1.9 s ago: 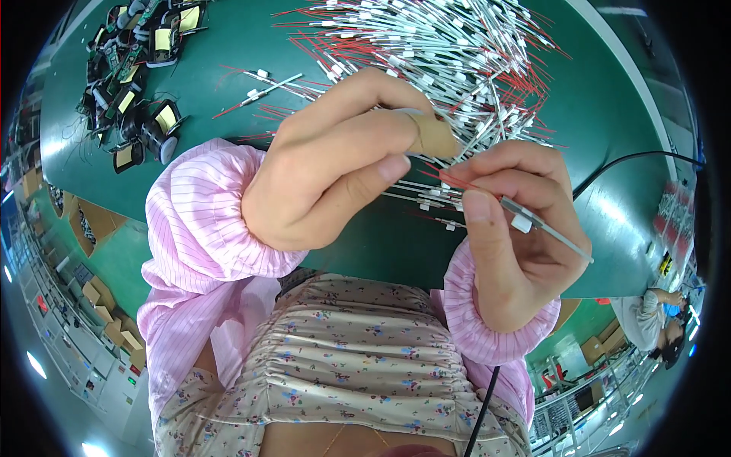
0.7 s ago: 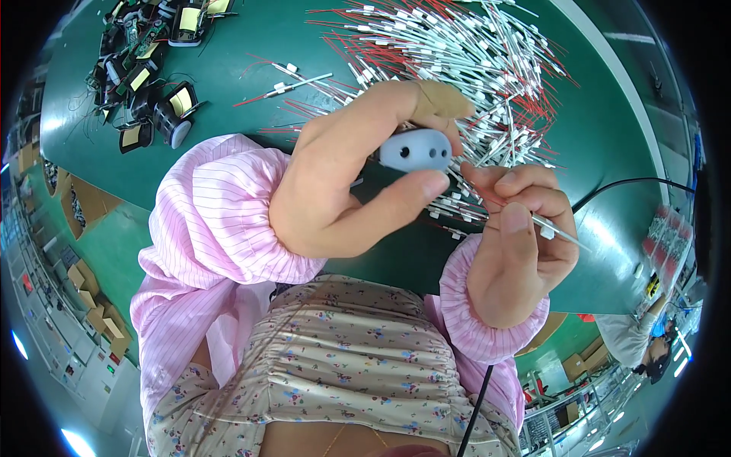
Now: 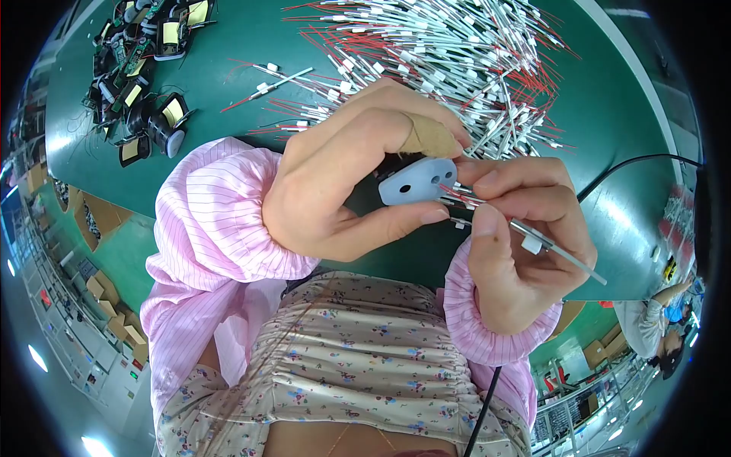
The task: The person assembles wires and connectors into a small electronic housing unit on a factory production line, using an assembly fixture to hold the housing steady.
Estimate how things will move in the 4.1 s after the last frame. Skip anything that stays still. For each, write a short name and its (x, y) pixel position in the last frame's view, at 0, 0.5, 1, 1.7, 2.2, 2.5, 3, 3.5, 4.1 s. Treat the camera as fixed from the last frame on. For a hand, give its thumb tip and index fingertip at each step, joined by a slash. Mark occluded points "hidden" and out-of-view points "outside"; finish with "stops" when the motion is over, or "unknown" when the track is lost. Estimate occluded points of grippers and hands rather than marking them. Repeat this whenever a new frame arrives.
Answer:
black housing with gray cap: (416, 179) (420, 184) (419, 184) (420, 187) (420, 188) (418, 189) (423, 181) (398, 165) (377, 168)
white stem with red wires: (530, 234) (522, 232) (514, 237) (517, 236) (514, 233) (511, 237) (486, 220) (410, 187) (411, 178)
left hand: (426, 212)/(453, 148) (433, 215)/(453, 152) (425, 211)/(451, 153) (429, 211)/(452, 152) (430, 211)/(453, 153) (428, 211)/(452, 153) (433, 202)/(458, 143) (432, 196)/(449, 121) (421, 192)/(449, 138)
right hand: (477, 210)/(494, 209) (474, 204)/(487, 201) (466, 204)/(484, 199) (470, 205)/(484, 201) (468, 203)/(483, 202) (469, 206)/(482, 204) (453, 195)/(468, 179) (475, 188)/(485, 166) (469, 172)/(472, 158)

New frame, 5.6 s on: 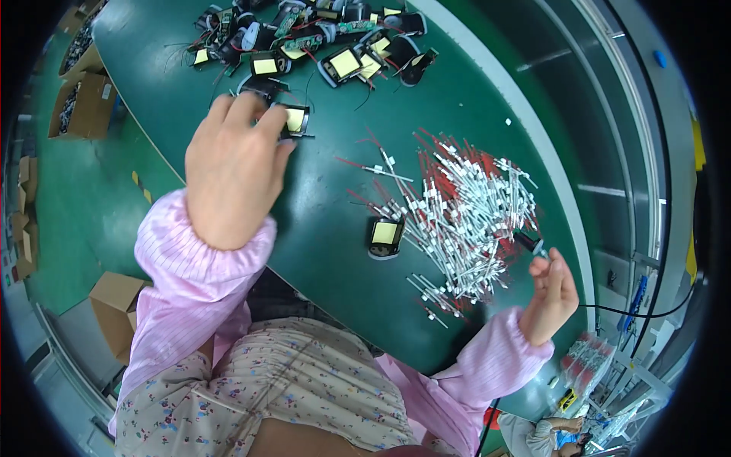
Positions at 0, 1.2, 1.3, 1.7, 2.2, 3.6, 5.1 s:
black housing with gray cap: (530, 243) (586, 174) stops
white stem with red wires: (546, 256) (595, 183) stops
black housing with gray cap: hidden (267, 163) (270, 161) (409, 155) (458, 170) (435, 211) (438, 213)
white stem with red wires: hidden hidden hidden hidden hidden (451, 252) (508, 279)
left hand: (282, 143)/(292, 112) (288, 142)/(277, 128) (295, 145)/(277, 128) (432, 169)/(452, 144) (467, 189)/(483, 178) (433, 246)/(440, 241) (443, 244)/(465, 239)
right hand: (559, 262)/(553, 250) (532, 163)/(534, 141) (531, 163)/(532, 146) (532, 174)/(537, 166) (543, 182)/(546, 179) (463, 268)/(469, 262) (477, 265)/(486, 259)

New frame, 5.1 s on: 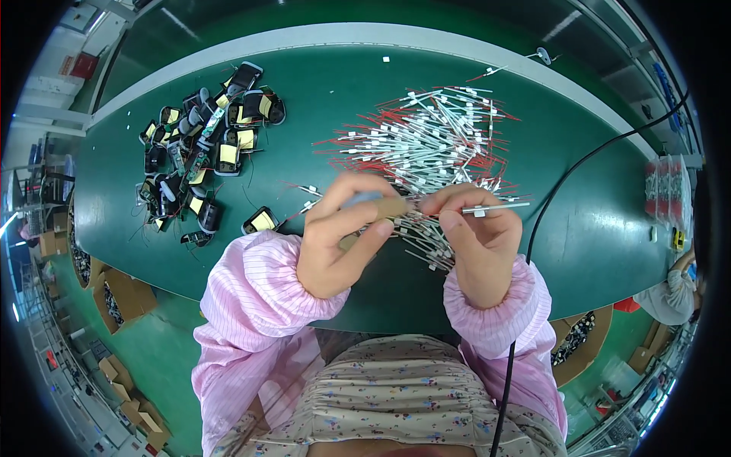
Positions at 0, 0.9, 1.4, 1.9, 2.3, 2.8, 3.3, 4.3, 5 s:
black housing with gray cap: (360, 209) (406, 242) (396, 219) (395, 229) (399, 232) (400, 236) (402, 238) (394, 225) (380, 230)
white stem with red wires: (479, 210) (504, 211) (479, 213) (470, 239) (471, 245) (459, 253) (443, 254) (421, 224) (403, 231)
left hand: (390, 227)/(402, 210) (398, 268)/(423, 235) (407, 249)/(401, 200) (409, 246)/(399, 215) (411, 246)/(401, 223) (413, 249)/(401, 226) (408, 249)/(400, 225) (395, 247)/(400, 212) (386, 247)/(388, 220)
right hand: (437, 221)/(437, 211) (464, 209)/(468, 202) (441, 216)/(441, 209) (426, 244)/(436, 234) (423, 250)/(436, 240) (417, 251)/(434, 239) (411, 245)/(423, 232) (426, 235)/(431, 223) (410, 245)/(417, 231)

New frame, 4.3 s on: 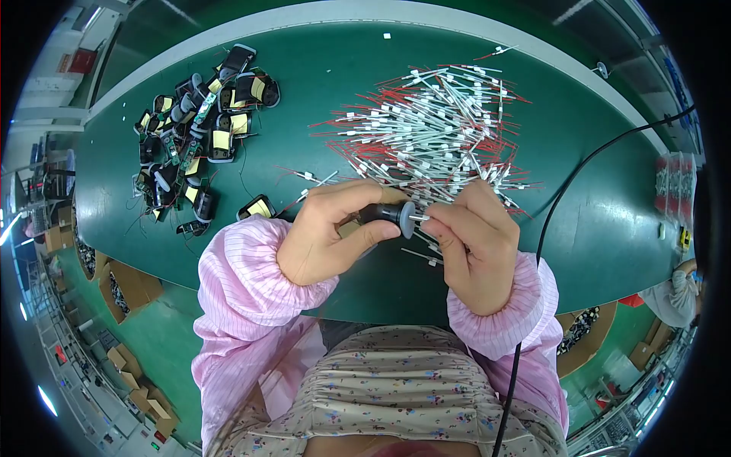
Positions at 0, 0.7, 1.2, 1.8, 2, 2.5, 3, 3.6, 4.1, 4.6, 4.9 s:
black housing with gray cap: (392, 217) (377, 223) (546, 69) (572, 36) stops
white stem with red wires: (421, 218) (401, 224) (557, 94) (558, 36) stops
black housing with gray cap: (257, 210) (257, 210) (256, 214) (275, 251) (277, 244) (309, 201) (395, 201) (365, 193) (365, 205) (367, 211) (350, 206)
white stem with red wires: (499, 51) (499, 51) (499, 51) (497, 47) (501, 42) (485, 166) (430, 202) (445, 205) (435, 223) (441, 221) (440, 214)
left hand: (396, 236)/(402, 199) (387, 236)/(389, 207) (259, 205)/(227, 182) (277, 257)/(259, 230) (269, 253)/(262, 244) (283, 198)/(273, 184) (391, 204)/(389, 176) (371, 212)/(381, 159) (396, 227)/(398, 211) (394, 223)/(398, 214) (388, 213)/(388, 205)
right hand: (429, 224)/(435, 211) (412, 234)/(420, 220) (564, 94)/(547, 91) (503, 50)/(499, 44) (507, 45)/(506, 39) (490, 174)/(471, 153) (436, 209)/(428, 190) (446, 218)/(443, 197) (426, 230)/(426, 216) (433, 222)/(429, 218) (429, 229)/(429, 204)

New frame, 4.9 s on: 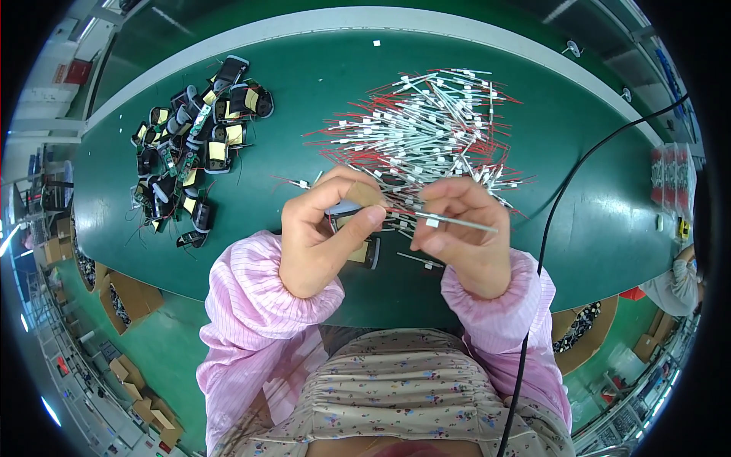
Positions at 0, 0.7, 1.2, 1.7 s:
black housing with gray cap: (345, 214) (386, 227) (396, 233) (398, 238)
white stem with red wires: (433, 218) (473, 217) (472, 240) (460, 247)
left hand: (382, 220)/(382, 212) (401, 240)/(398, 176) (403, 243)/(413, 182) (400, 250)/(418, 185)
right hand: (423, 234)/(422, 209) (430, 224)/(432, 214) (429, 237)/(437, 233) (422, 240)/(434, 234)

